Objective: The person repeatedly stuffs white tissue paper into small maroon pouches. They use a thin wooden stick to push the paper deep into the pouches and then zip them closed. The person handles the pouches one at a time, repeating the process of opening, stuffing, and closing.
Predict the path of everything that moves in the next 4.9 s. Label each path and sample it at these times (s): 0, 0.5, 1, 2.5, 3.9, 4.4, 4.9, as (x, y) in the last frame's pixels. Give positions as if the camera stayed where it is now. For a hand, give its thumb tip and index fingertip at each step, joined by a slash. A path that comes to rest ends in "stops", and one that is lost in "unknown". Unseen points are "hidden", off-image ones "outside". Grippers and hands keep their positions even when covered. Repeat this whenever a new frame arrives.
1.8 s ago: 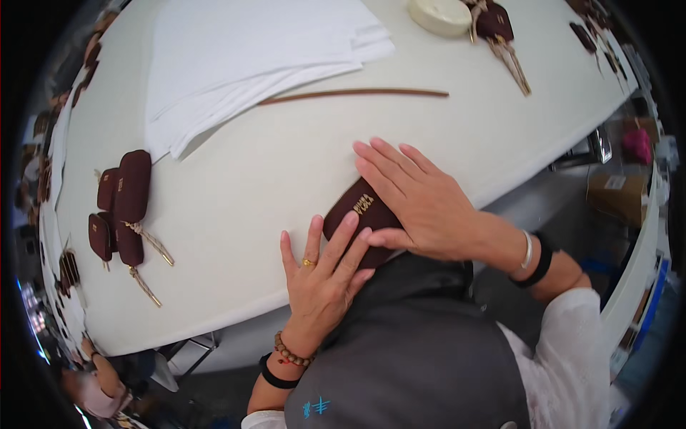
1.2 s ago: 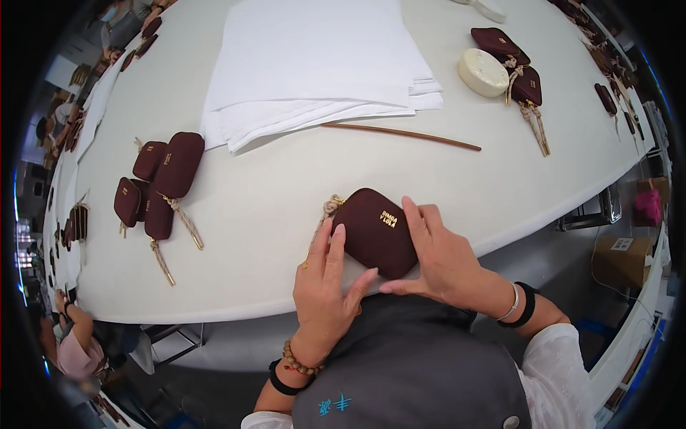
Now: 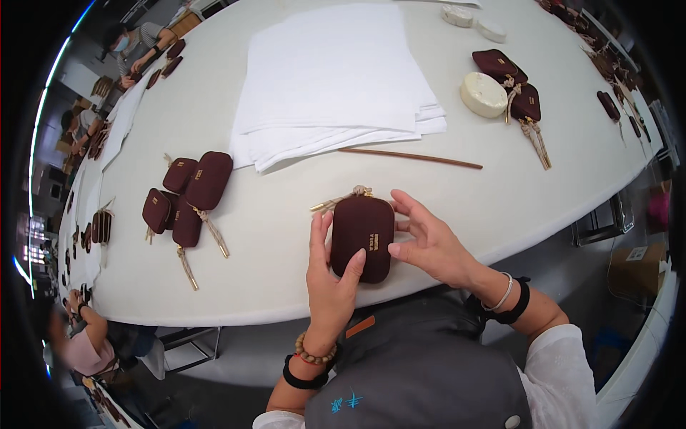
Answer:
maroon zippered pouch: (362, 238) (328, 236) (306, 218) (338, 194) (355, 233) (331, 250) (313, 241)
thin wooden stick: (412, 157) (412, 157) (412, 157) (412, 157) (412, 157) (399, 154) (381, 234)
left hand: (365, 251)/(322, 211) (303, 234)/(306, 197) (325, 264)/(245, 198) (367, 254)/(295, 178) (347, 219)/(339, 204) (341, 252)/(308, 214) (304, 260)/(294, 238)
right hand: (389, 251)/(392, 197) (349, 295)/(339, 189) (355, 243)/(333, 226) (384, 189)/(364, 244) (377, 303)/(389, 291) (453, 183)/(451, 163) (460, 232)/(453, 222)

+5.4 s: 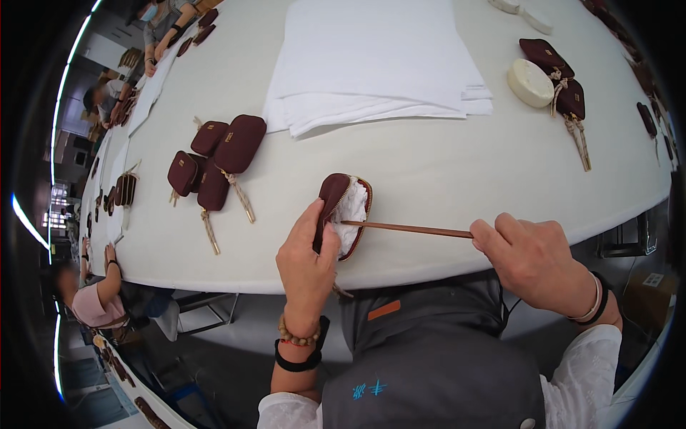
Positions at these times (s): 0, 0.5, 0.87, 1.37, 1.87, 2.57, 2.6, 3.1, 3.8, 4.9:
maroon zippered pouch: (342, 216) (336, 216) (368, 212) (406, 228) (379, 227) (383, 228) (382, 230) (398, 231) (365, 229) (375, 250)
thin wooden stick: (418, 230) (399, 231) (416, 225) (451, 255) (469, 234) (450, 237) (450, 238) (463, 238) (442, 237) (445, 234)
left hand: (326, 224)/(318, 201) (313, 213)/(312, 193) (368, 228)/(348, 195) (403, 245)/(387, 199) (363, 243)/(349, 191) (360, 235)/(362, 199) (359, 236)/(362, 201) (374, 240)/(381, 204) (369, 243)/(359, 199) (367, 225)/(370, 206)
right hand: (491, 242)/(490, 234) (458, 261)/(462, 255) (446, 238)/(459, 240) (460, 256)/(472, 266) (487, 237)/(509, 241) (470, 242)/(486, 249) (469, 242)/(486, 247) (473, 244)/(493, 249) (472, 242)/(493, 249) (460, 240)/(483, 243)

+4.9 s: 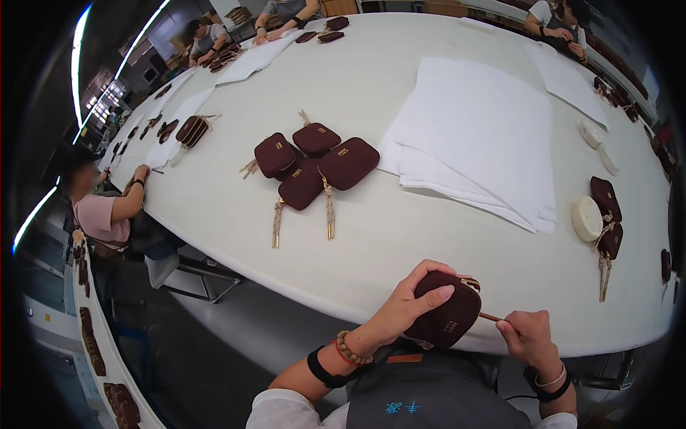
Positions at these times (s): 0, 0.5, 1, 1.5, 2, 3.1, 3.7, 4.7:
maroon zippered pouch: (444, 310) (455, 311) (468, 312) (474, 322) (468, 307) (441, 289) (443, 278) (445, 297)
thin wooden stick: (489, 316) (495, 322) (521, 333) (519, 332) (518, 331) (511, 313) (545, 268) (545, 268)
left hand: (450, 289)/(452, 275) (465, 305)/(462, 276) (468, 328)/(464, 278) (466, 343)/(478, 297) (465, 317)/(462, 270) (443, 296)/(435, 268) (434, 313)/(434, 267) (437, 285)/(429, 250)
right hand: (497, 325)/(511, 333) (501, 328)/(512, 337) (526, 331)/(533, 340) (514, 335)/(521, 342) (520, 333)/(527, 339) (530, 317)/(536, 324) (384, 365)/(404, 284) (449, 316)/(460, 287)

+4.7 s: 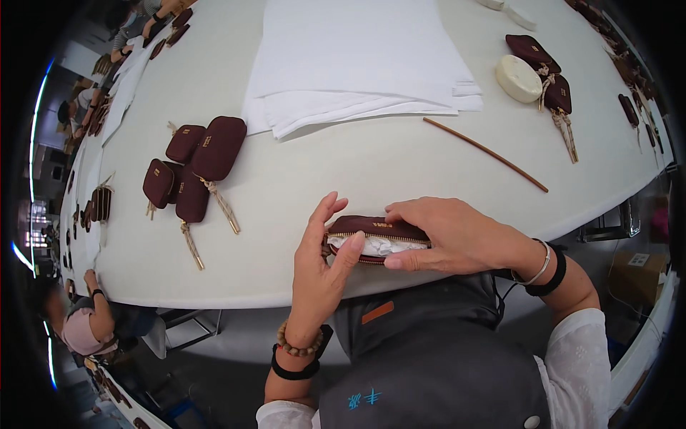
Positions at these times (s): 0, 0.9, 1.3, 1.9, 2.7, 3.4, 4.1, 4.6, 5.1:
maroon zippered pouch: (377, 238) (384, 213) (376, 230) (380, 219) (383, 223) (372, 227) (364, 221) (391, 253) (405, 198)
crumpled white tissue paper: (377, 246) (382, 205) (381, 232) (381, 219) (383, 225) (376, 226) (362, 221) hidden hidden
left hand: (357, 231)/(333, 193) (350, 229)/(355, 223) (363, 238)/(359, 227) (354, 209)/(342, 201) (354, 242)/(362, 217) (374, 263)/(362, 237) (354, 249)/(325, 228) (340, 221)/(358, 230) (294, 190)/(293, 170)
right hand: (390, 260)/(394, 215) (396, 201)/(409, 192) (383, 219)/(398, 208) (401, 212)/(398, 191) (404, 196)/(393, 186) (408, 204)/(382, 197) (401, 237)/(398, 213) (417, 199)/(413, 214) (447, 151)/(432, 148)

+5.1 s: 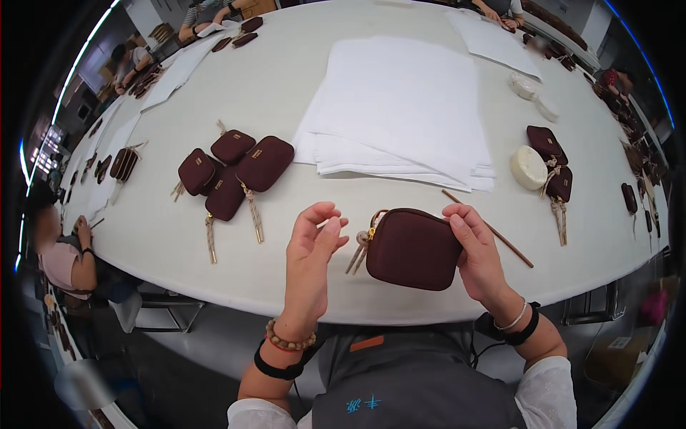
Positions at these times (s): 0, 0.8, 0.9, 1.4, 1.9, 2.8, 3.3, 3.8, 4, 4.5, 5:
maroon zippered pouch: (414, 249) (372, 266) (373, 265) (385, 259) (368, 272) (371, 272) (409, 283) (400, 285) (396, 278) (406, 274) (434, 275)
crumpled white tissue paper: hidden (405, 257) (404, 257) (392, 259) hidden hidden hidden (399, 286) (389, 279) hidden hidden
left hand: (333, 220)/(333, 205) (391, 266)/(344, 206) (392, 267)/(354, 209) (385, 284)/(387, 245) (371, 301)/(394, 285) (384, 298)/(401, 271) (405, 299)/(417, 287) (404, 300)/(404, 276) (404, 293)/(391, 251) (414, 289)/(411, 267) (435, 287)/(434, 278)
right hand: (454, 219)/(443, 214) (401, 282)/(399, 282) (399, 277)/(394, 284) (391, 268)/(385, 292) (418, 278)/(406, 259) (405, 300)/(415, 299) (430, 290)/(442, 307) (429, 275)/(444, 288) (426, 271)/(439, 291) (434, 263)/(441, 288) (464, 267)/(471, 290)

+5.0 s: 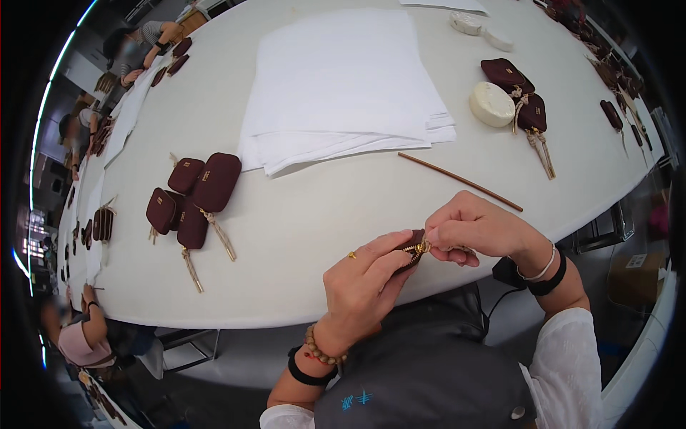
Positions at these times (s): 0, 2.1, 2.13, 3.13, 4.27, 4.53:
maroon zippered pouch: (403, 253) (431, 254) (431, 254) (405, 231) (404, 256) (399, 254)
left hand: (411, 264)/(405, 256) (412, 308)/(401, 310) (407, 306)/(397, 307) (389, 251)/(371, 224) (392, 287)/(383, 245) (393, 291)/(384, 247)
right hand: (433, 238)/(449, 261) (442, 251)/(450, 196) (451, 248)/(464, 183) (423, 246)/(427, 203) (379, 307)/(390, 238) (349, 311)/(367, 240)

